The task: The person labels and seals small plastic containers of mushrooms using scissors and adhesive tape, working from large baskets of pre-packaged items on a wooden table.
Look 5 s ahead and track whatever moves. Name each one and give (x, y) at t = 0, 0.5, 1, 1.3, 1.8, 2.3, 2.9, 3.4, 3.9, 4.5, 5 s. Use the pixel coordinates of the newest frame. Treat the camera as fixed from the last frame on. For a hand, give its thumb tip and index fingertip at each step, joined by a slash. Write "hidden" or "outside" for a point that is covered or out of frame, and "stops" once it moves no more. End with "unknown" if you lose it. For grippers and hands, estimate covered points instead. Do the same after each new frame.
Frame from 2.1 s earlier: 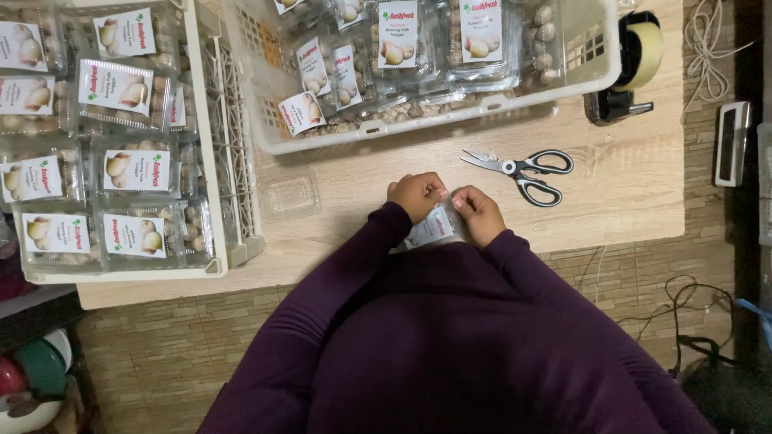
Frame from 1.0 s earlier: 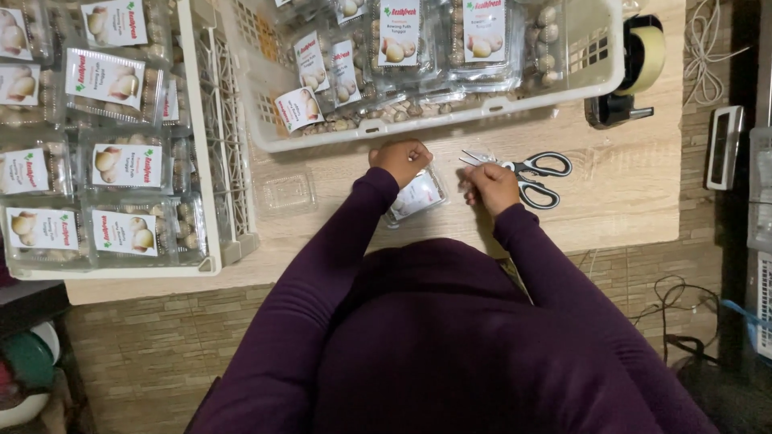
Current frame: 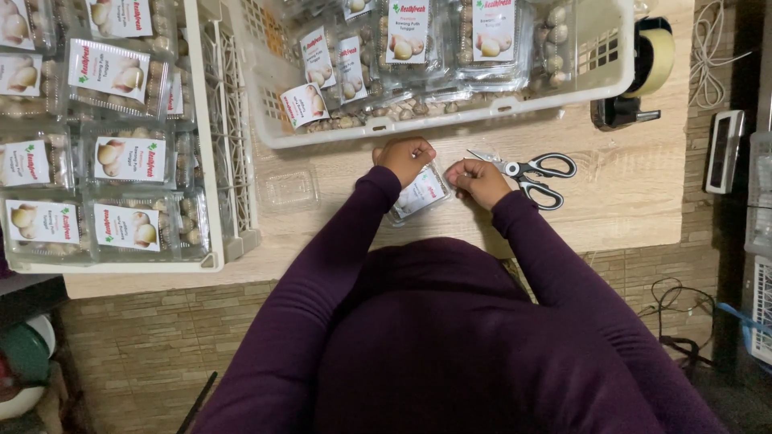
small labeled clear plastic container: (419, 193) (419, 184) (414, 181) (417, 179) (420, 180) (418, 180) (416, 185) (405, 184) (411, 187) (413, 189) (416, 198)
left hand: (431, 154)/(433, 155) (419, 150)/(408, 145) (397, 207)/(398, 206) (387, 201)/(394, 201) (420, 202)/(404, 208) (457, 200)/(449, 198) (439, 212)/(419, 214) (444, 171)/(446, 158) (435, 166)/(444, 162) (474, 173)/(470, 168) (651, 136)/(635, 116)
right hand: (450, 179)/(447, 177) (468, 182)/(459, 191) (518, 198)/(519, 179) (711, 31)/(718, 36) outside outside outside outside outside (703, 65)/(705, 74) (626, 105)/(627, 106)

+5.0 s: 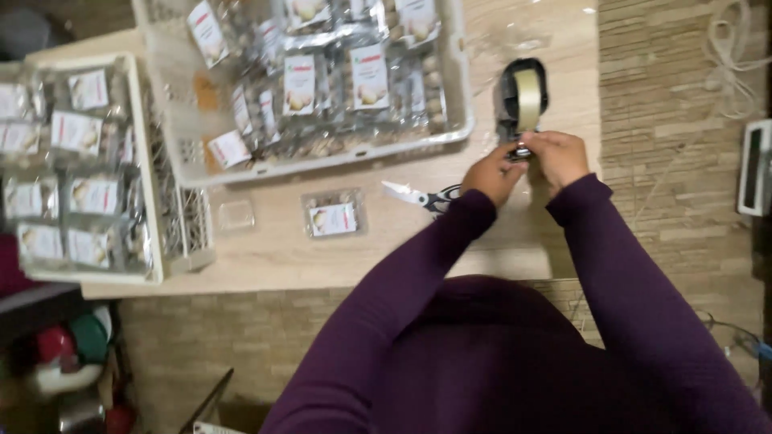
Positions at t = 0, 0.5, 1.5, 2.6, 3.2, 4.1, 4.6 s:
strip of clear tape: hidden (529, 180) (517, 192) hidden (348, 218) (352, 214) (354, 215)
left hand: (528, 166)/(519, 146) (515, 163)/(515, 146) (521, 163)/(520, 162) (346, 211)/(346, 209) (328, 209)/(326, 207) (326, 199)/(329, 199) (330, 201)/(336, 200)
right hand: (518, 135)/(523, 135) (534, 199)/(534, 206) (524, 211)/(524, 210) (377, 241)/(379, 238) (368, 228)/(369, 230) (378, 224)/(376, 222) (377, 227)/(374, 227)

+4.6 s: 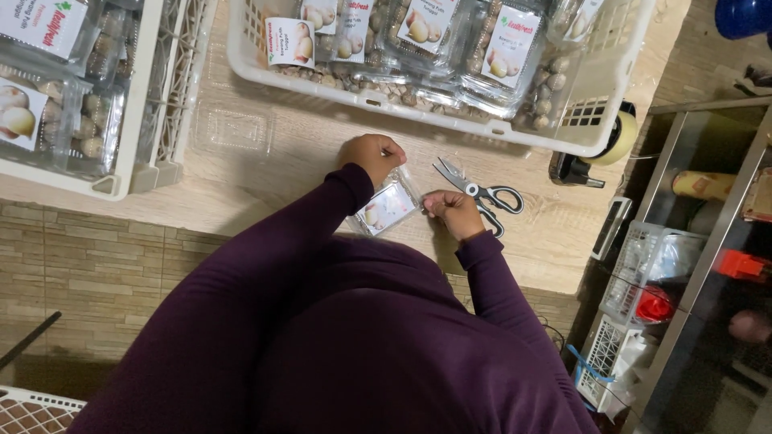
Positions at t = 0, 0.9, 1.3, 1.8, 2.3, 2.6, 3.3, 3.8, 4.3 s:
black and white scissors: (478, 195) (478, 195) (478, 195) (478, 195) (478, 195) (478, 195) (478, 195) (477, 192) (463, 208)
strip of clear tape: (411, 183) (410, 183) (408, 182) (408, 185) (400, 185) (403, 187) (395, 188) hidden hidden
left hand: (400, 159)/(403, 160) (387, 168)/(383, 136) (387, 178)/(372, 141) (395, 174)/(390, 181) (386, 178)/(380, 181) (399, 185)/(393, 187) (376, 186)/(368, 185) (368, 185)/(349, 186) (398, 182)/(398, 184)
right hand: (425, 203)/(420, 201) (424, 196)/(421, 198) (439, 187)/(449, 177) (414, 190)/(414, 184) (411, 189)/(416, 187) (409, 193)/(414, 191) (415, 193)/(423, 194) (487, 211)/(496, 190) (462, 239)/(466, 205)

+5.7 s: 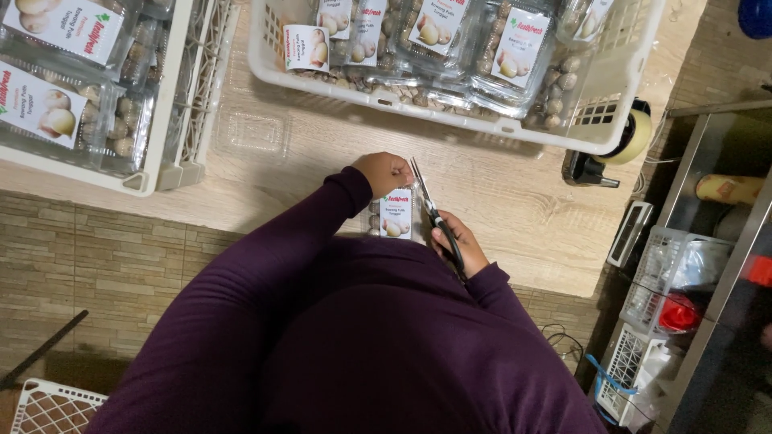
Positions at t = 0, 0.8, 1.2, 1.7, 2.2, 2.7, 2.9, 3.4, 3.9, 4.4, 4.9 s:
small labeled clear plastic container: (393, 212) (393, 214) (394, 214) (415, 193) (418, 194) (416, 192) (414, 190) (415, 189) (412, 187) (410, 188) (406, 188)
black and white scissors: (435, 218) (443, 215) (441, 211) (466, 205) (434, 247) (428, 244) (422, 237) (407, 223) (403, 222) (400, 221) (393, 220)
left hand: (411, 180)/(411, 182) (415, 184)/(414, 185) (414, 186)/(414, 186) (396, 154)/(397, 142) (379, 194)/(379, 198) (371, 186)/(372, 193) (371, 189)/(370, 192) (367, 191)/(369, 191) (364, 193)/(371, 192) (366, 199)/(372, 199) (362, 205)/(367, 206)
right hand: (432, 229)/(427, 215) (444, 227)/(437, 216) (440, 224)/(434, 213) (458, 218)/(460, 200) (441, 266)/(433, 251) (432, 260)/(424, 247) (422, 250)/(417, 237) (404, 238)/(402, 230) (399, 236)/(400, 230) (397, 235)/(397, 229) (389, 235)/(390, 228)

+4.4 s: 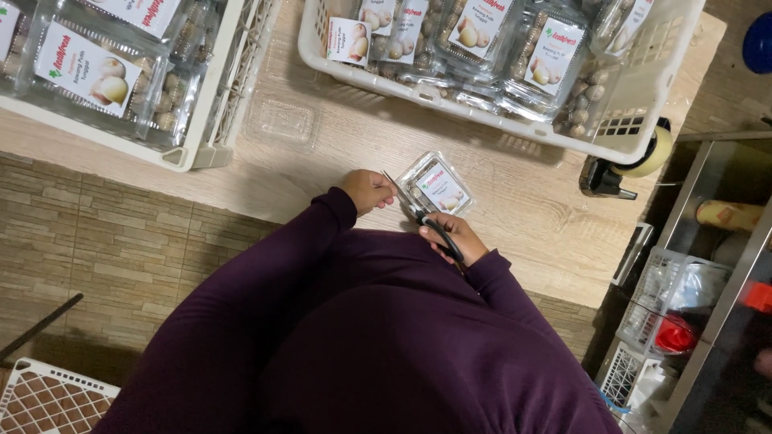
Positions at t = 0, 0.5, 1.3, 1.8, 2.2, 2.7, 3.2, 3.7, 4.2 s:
black and white scissors: (423, 218) (417, 217) (526, 210) (538, 202) stops
left hand: (391, 194)/(395, 195) (387, 200)/(390, 201) (371, 190)/(371, 193) (453, 225)/(451, 230) (488, 242)/(477, 243) (451, 218)/(474, 206) (426, 213)/(422, 226) (438, 219)/(433, 225) (432, 215)/(422, 218)
right hand: (420, 231)/(419, 225) (413, 229)/(413, 224) (515, 228)/(535, 207) (460, 228)/(461, 220) (500, 239)/(503, 241) (605, 249)/(611, 232) (632, 228)/(636, 237) (615, 247)/(619, 242) (636, 227)/(630, 231)

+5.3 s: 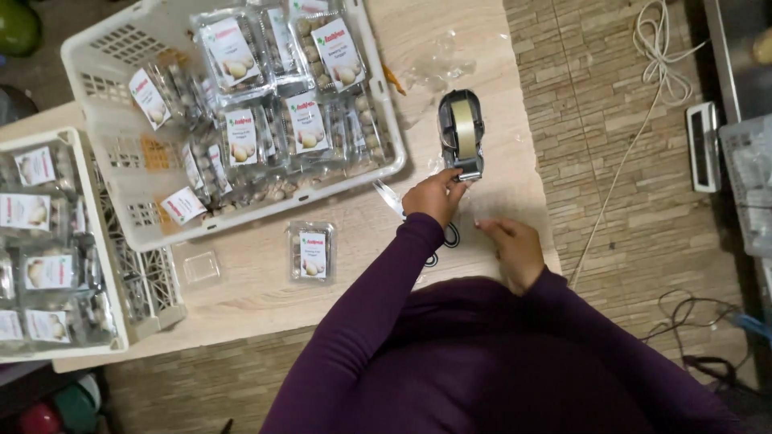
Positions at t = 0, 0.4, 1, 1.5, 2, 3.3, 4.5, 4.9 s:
small labeled clear plastic container: (311, 252) (311, 252) (311, 252) (311, 252) (303, 257) (299, 263) (310, 264) (307, 265)
strip of clear tape: (472, 201) (471, 209) (471, 212) (427, 240) (345, 278) (310, 243) (317, 242) (310, 244)
left hand: (465, 185)/(460, 173) (459, 191)/(455, 174) (471, 188)/(469, 187) (410, 220)/(408, 217) (319, 270)/(320, 269) (287, 236)/(287, 231) (294, 234)/(298, 233) (287, 244)/(279, 230)
right hand: (481, 219)/(480, 218) (481, 234)/(478, 236) (478, 232)/(475, 231) (435, 255)/(436, 237) (361, 287)/(364, 282) (335, 255)/(329, 236) (340, 252)/(340, 254) (334, 247)/(336, 249)

